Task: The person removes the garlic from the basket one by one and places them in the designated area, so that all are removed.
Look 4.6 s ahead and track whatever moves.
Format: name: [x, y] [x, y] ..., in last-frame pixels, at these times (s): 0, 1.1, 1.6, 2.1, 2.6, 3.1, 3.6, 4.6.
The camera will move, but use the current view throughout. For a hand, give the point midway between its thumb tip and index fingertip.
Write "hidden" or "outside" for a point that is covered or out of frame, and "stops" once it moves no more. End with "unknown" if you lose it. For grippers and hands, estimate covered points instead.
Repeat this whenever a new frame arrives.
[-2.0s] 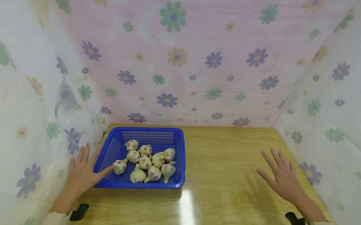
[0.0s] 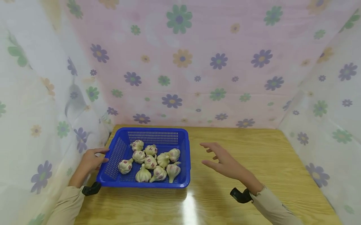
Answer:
garlic bulb: [173, 171] [173, 171] [171, 172] [165, 173] [160, 172] [164, 169] [166, 162] [184, 146]
right hand: [204, 153] [173, 157] [173, 163] [165, 167] [160, 169] [164, 166] [168, 156] [186, 139]

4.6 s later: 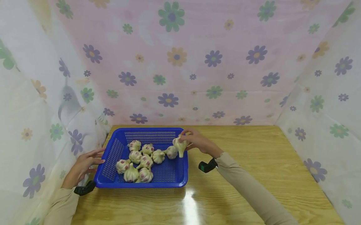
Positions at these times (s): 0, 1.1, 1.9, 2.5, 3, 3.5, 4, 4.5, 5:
garlic bulb: [180, 145] [197, 141] [199, 146] stops
right hand: [183, 138] [200, 135] [203, 140] [202, 141] [204, 138] [198, 134] [181, 135] [165, 142] [159, 150]

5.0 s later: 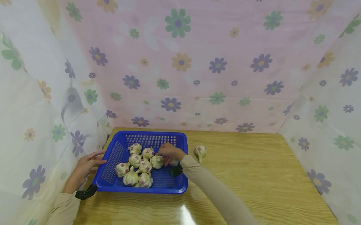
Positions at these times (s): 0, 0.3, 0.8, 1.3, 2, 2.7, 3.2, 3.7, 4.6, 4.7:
garlic bulb: [157, 162] [155, 163] [153, 168] [153, 169] [153, 162] [165, 152] [179, 145] [194, 142] [214, 144] [215, 145]
right hand: [160, 154] [160, 159] [155, 166] [155, 168] [155, 162] [168, 150] [183, 144] [199, 141] [220, 142] [221, 143]

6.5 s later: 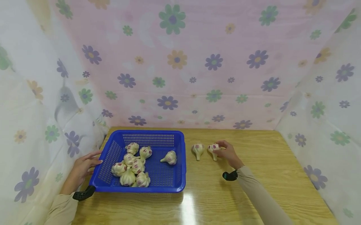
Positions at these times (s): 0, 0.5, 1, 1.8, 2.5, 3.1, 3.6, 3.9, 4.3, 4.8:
garlic bulb: [170, 157] [170, 157] [170, 157] [170, 157] [170, 157] [170, 157] [170, 157] [170, 157] [169, 159] [164, 163]
right hand: [219, 147] [218, 146] [223, 144] [217, 138] [199, 138] [184, 141] [174, 144] [169, 147] [165, 151] [160, 156]

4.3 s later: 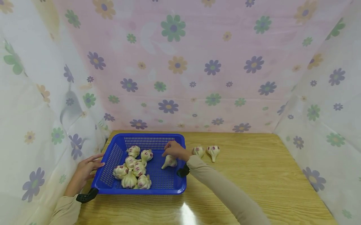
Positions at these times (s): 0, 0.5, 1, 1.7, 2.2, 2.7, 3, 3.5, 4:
garlic bulb: [170, 161] [165, 166] [161, 166] [159, 167] [159, 169] [158, 171] [158, 167] [160, 162] [163, 157]
right hand: [166, 154] [161, 159] [162, 161] [160, 165] [161, 167] [158, 167] [160, 164] [162, 159] [166, 154]

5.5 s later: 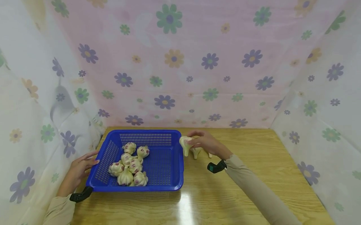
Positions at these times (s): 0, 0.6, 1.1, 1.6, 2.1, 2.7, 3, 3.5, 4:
garlic bulb: [186, 144] [194, 141] [205, 141] [216, 143] [222, 146] [224, 147] stops
right hand: [191, 140] [200, 137] [211, 137] [221, 138] [228, 141] [229, 143] [228, 144] [230, 144] [231, 140]

